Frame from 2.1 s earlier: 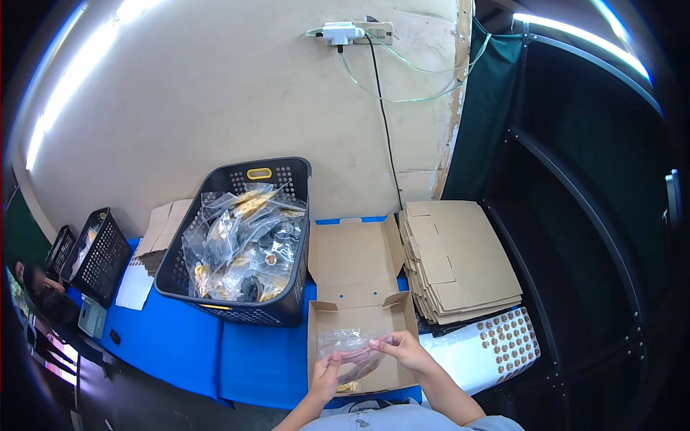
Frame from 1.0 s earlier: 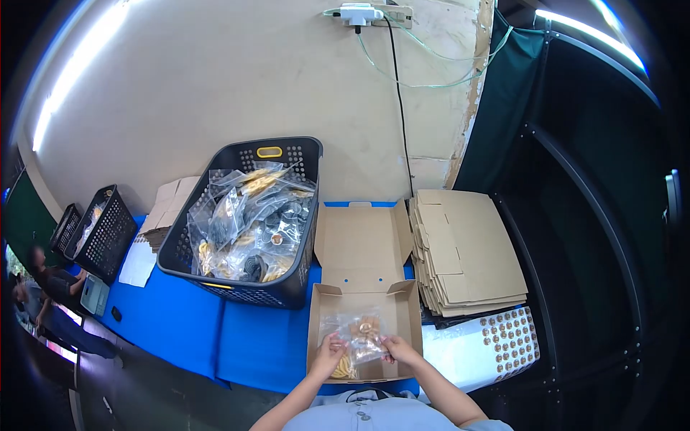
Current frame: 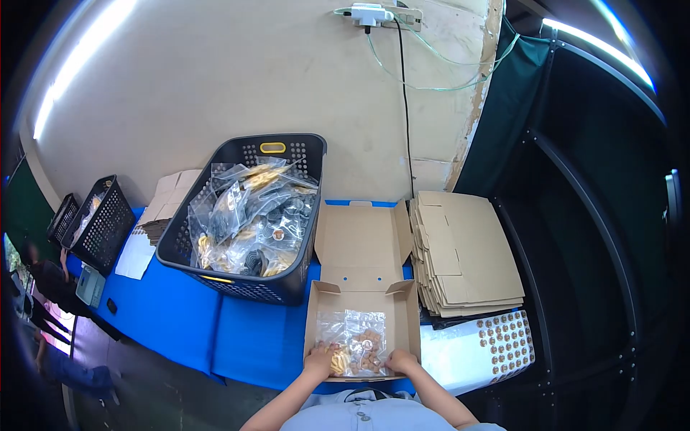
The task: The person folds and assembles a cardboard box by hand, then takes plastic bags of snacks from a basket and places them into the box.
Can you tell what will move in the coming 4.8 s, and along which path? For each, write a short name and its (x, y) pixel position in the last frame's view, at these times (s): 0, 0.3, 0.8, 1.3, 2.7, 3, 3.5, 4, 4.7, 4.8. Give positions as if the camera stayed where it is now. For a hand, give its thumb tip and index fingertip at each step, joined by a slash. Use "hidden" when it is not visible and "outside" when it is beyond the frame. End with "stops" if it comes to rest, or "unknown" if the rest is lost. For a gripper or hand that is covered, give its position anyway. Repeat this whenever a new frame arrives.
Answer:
clear bag of dark snacks: (254, 260) (254, 260) (252, 258) (248, 201) (356, 333) (351, 325) (377, 321) (358, 336) stops
left hand: (335, 374)/(333, 344) (337, 359)/(329, 337) (263, 260)/(259, 258) (235, 232)/(233, 217) (351, 329)/(366, 331) (353, 334)/(358, 328) (345, 330)/(358, 329) (359, 342)/(363, 338) (370, 351)/(367, 339) (372, 355)/(368, 341)
right hand: (380, 366)/(390, 367) (379, 359)/(391, 351) (341, 288)/(345, 280) (316, 271)/(316, 268) (380, 343)/(377, 332) (390, 330)/(396, 313) (397, 324)/(391, 327) (382, 342)/(375, 337) (377, 339)/(374, 328) (378, 339)/(375, 331)

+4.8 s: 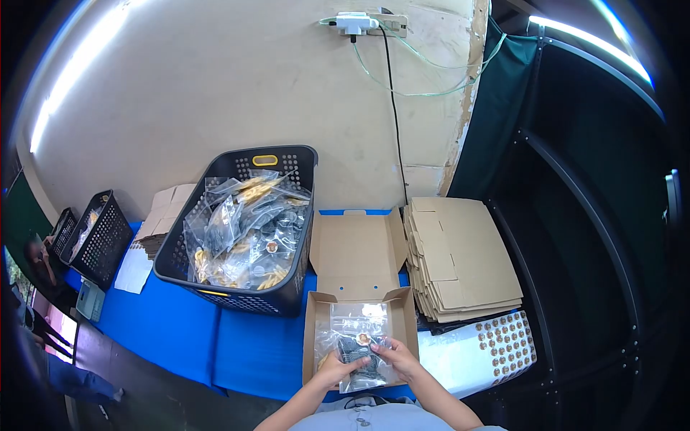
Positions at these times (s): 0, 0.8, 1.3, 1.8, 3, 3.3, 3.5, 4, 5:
clear bag of dark snacks: (359, 344) (363, 349) (361, 353) (362, 354) (357, 364) (355, 363) (355, 363) (360, 342) (372, 340)
left hand: (369, 363)/(364, 349) (363, 354)/(362, 345) (352, 347)/(355, 346) (354, 347)/(355, 347) (354, 349)/(353, 349) (337, 339)/(347, 346) (331, 335)/(348, 333) (367, 361)/(361, 336) (325, 329)/(332, 321)
right hand: (374, 347)/(371, 340) (369, 348)/(370, 338) (368, 348)/(366, 341) (372, 346)/(369, 343) (369, 348)/(366, 347) (376, 349)/(364, 348) (381, 354)/(362, 352) (367, 359)/(365, 338) (401, 324)/(384, 325)

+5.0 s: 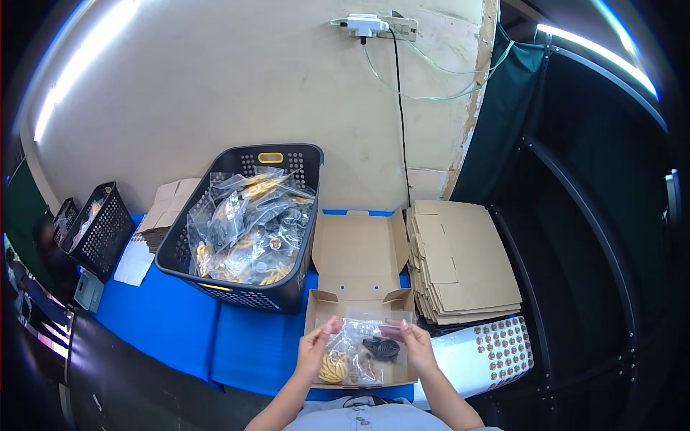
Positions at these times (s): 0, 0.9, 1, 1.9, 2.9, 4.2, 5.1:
clear bag of brown snacks: (363, 366) (363, 366) (363, 366) (363, 366) (363, 366) (357, 352) (358, 352)
clear bag of dark snacks: (373, 338) (409, 330) (412, 326) (320, 315) (404, 337) (385, 349) (386, 349)
left hand: (327, 327)/(333, 319) (359, 355)/(376, 357) (360, 346)/(373, 344) (286, 305)/(293, 298) (354, 356)/(339, 343) (345, 361)/(343, 352) unknown
right hand: (402, 324)/(385, 325) (414, 323)/(425, 326) (411, 326)/(423, 329) (454, 310)/(440, 313) (409, 334)/(413, 331) (389, 361)/(386, 360) (372, 357)/(381, 360)

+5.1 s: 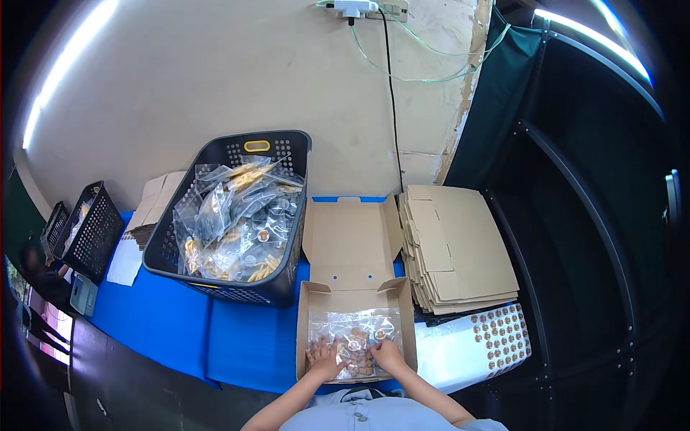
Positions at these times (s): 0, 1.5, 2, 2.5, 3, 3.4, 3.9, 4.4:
clear bag of yellow snacks: hidden (230, 236) (232, 235) (234, 224) (205, 211) (216, 221) (221, 250) (221, 250)
clear bag of dark snacks: (264, 234) (264, 234) (264, 234) (264, 234) (264, 234) (264, 234) (269, 235) (235, 207)
right hand: (368, 349)/(377, 352) (379, 332)/(375, 316) (383, 327)/(384, 314) (386, 328)/(386, 317) (393, 321)/(391, 312) (386, 321)/(385, 313) (390, 324)/(389, 315) (394, 321)/(392, 313)

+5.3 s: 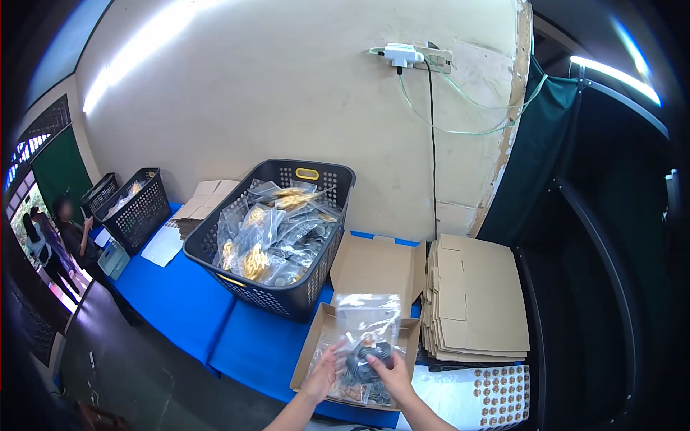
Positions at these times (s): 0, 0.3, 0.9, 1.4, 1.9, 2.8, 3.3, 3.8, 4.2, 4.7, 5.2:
clear bag of dark snacks: (368, 337) (352, 351) (348, 356) (333, 355) (340, 356) (334, 355) (319, 347) (312, 353) (325, 359) (331, 351) (327, 348)
left hand: (335, 354)/(342, 342) (353, 366)/(351, 359) (338, 359)/(337, 353) (321, 351)/(323, 352) (326, 345)/(331, 348) (322, 339)/(330, 344) (294, 348)/(299, 334) (319, 388)/(311, 347) (311, 370)/(320, 364) (284, 341)/(299, 334) (313, 355)/(324, 348)
right hand: (374, 355)/(375, 352) (366, 364)/(371, 356) (351, 357)/(350, 358) (334, 355)/(333, 354) (341, 351)/(339, 351) (345, 343)/(340, 346) (329, 346)/(323, 341) (309, 375)/(309, 352) (320, 363)/(339, 344) (346, 344)/(336, 344) (325, 346)/(350, 327)

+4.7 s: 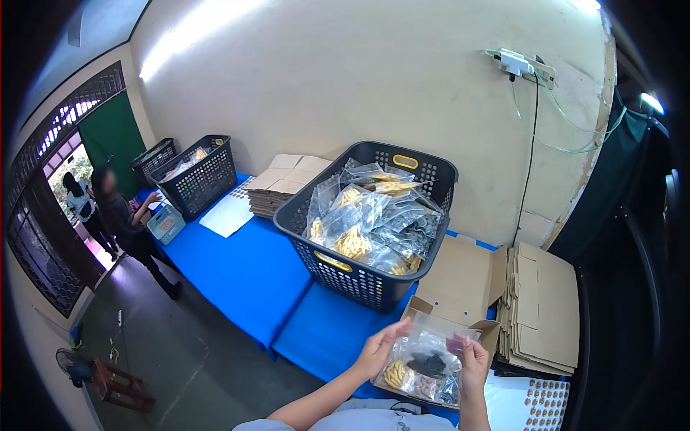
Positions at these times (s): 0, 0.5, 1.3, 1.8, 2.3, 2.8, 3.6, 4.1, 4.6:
clear bag of dark snacks: (434, 347) (435, 342) (438, 346) (429, 343) (435, 349) (441, 355) (434, 360) (427, 331) (411, 361)
left hand: (402, 335)/(413, 328) (432, 351)/(438, 344) (435, 359)/(437, 351) (421, 343)/(426, 345) (429, 367)/(431, 354) (432, 374)/(429, 360) (395, 337)/(402, 312) (430, 365)/(426, 333) (408, 353)/(414, 350)
right hand: (464, 340)/(450, 340) (443, 341)/(470, 323) (478, 334)/(466, 330) (435, 351)/(440, 339) (438, 354)/(446, 342) (448, 352)/(457, 340) (455, 349)/(440, 342) (428, 353)/(433, 336) (431, 349)/(429, 349)

